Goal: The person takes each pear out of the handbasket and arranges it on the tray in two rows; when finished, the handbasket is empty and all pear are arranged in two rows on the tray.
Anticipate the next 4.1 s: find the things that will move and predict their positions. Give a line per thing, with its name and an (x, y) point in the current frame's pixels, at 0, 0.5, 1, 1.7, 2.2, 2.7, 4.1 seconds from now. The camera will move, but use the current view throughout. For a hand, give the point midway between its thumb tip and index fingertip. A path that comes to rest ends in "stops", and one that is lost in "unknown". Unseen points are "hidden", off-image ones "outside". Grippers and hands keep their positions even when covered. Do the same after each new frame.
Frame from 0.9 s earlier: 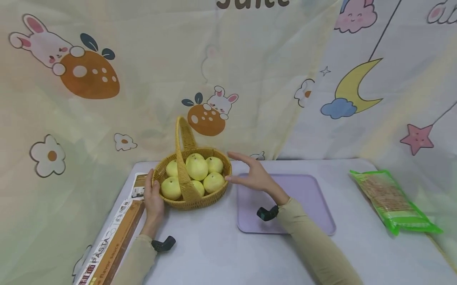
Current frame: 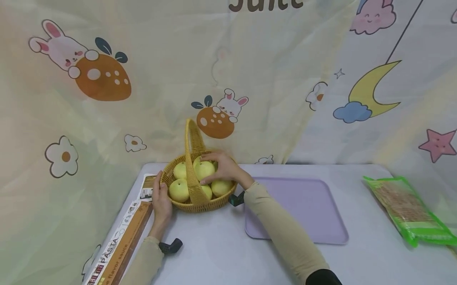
yellow-green pear: (204, 169) (205, 169) (220, 162) (254, 164) (260, 172) (259, 177) (258, 182)
right hand: (202, 171) (201, 171) (217, 160) (252, 163) (258, 171) (258, 175) (246, 161)

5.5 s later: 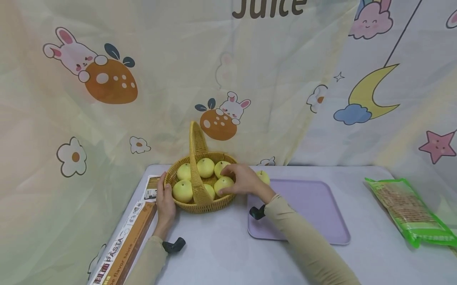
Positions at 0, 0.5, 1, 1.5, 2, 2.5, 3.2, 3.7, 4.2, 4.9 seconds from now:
yellow-green pear: (224, 187) (223, 187) (222, 186) (228, 175) (252, 167) (270, 165) (282, 170) (283, 176) (282, 182) (281, 182)
right hand: (221, 184) (218, 188) (214, 188) (222, 175) (247, 165) (267, 161) (281, 166) (282, 173) (280, 179) (280, 178)

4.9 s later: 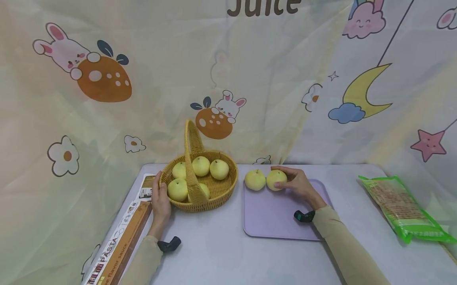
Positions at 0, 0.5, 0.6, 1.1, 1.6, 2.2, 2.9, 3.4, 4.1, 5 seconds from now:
yellow-green pear: (219, 169) (219, 169) (219, 169) (219, 169) (219, 169) (219, 169) (218, 169) (217, 169) (217, 165) (231, 161)
right hand: (275, 177) (275, 177) (275, 177) (273, 170) (254, 154) (224, 157) (216, 167) (215, 167) (215, 162) (232, 157)

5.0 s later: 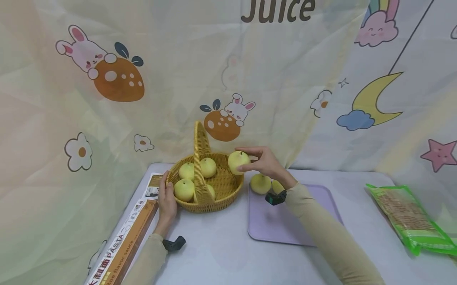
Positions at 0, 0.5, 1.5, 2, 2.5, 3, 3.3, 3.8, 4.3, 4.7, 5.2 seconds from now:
yellow-green pear: (239, 163) (262, 160) (305, 170) (306, 181) (304, 186) stops
right hand: (239, 159) (262, 157) (305, 166) (308, 178) (305, 183) (304, 181) (300, 173) (273, 165) (244, 165) (220, 173) (210, 175)

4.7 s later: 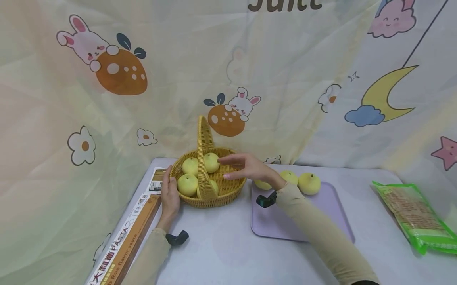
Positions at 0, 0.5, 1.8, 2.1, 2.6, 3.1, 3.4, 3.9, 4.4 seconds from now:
yellow-green pear: (209, 188) (209, 188) (209, 187) (210, 187) (215, 176) (225, 168) (234, 166) (251, 162) (275, 157)
right hand: (223, 169) (214, 171) (206, 186) (207, 189) (211, 174) (222, 164) (231, 161) (248, 158) (274, 152)

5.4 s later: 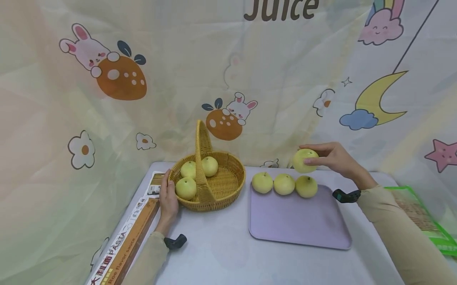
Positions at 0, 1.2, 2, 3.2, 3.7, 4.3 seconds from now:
yellow-green pear: (306, 161) (327, 167) (331, 183) (327, 187) stops
right hand: (305, 155) (329, 160) (331, 177) (327, 181) (327, 181) (325, 177)

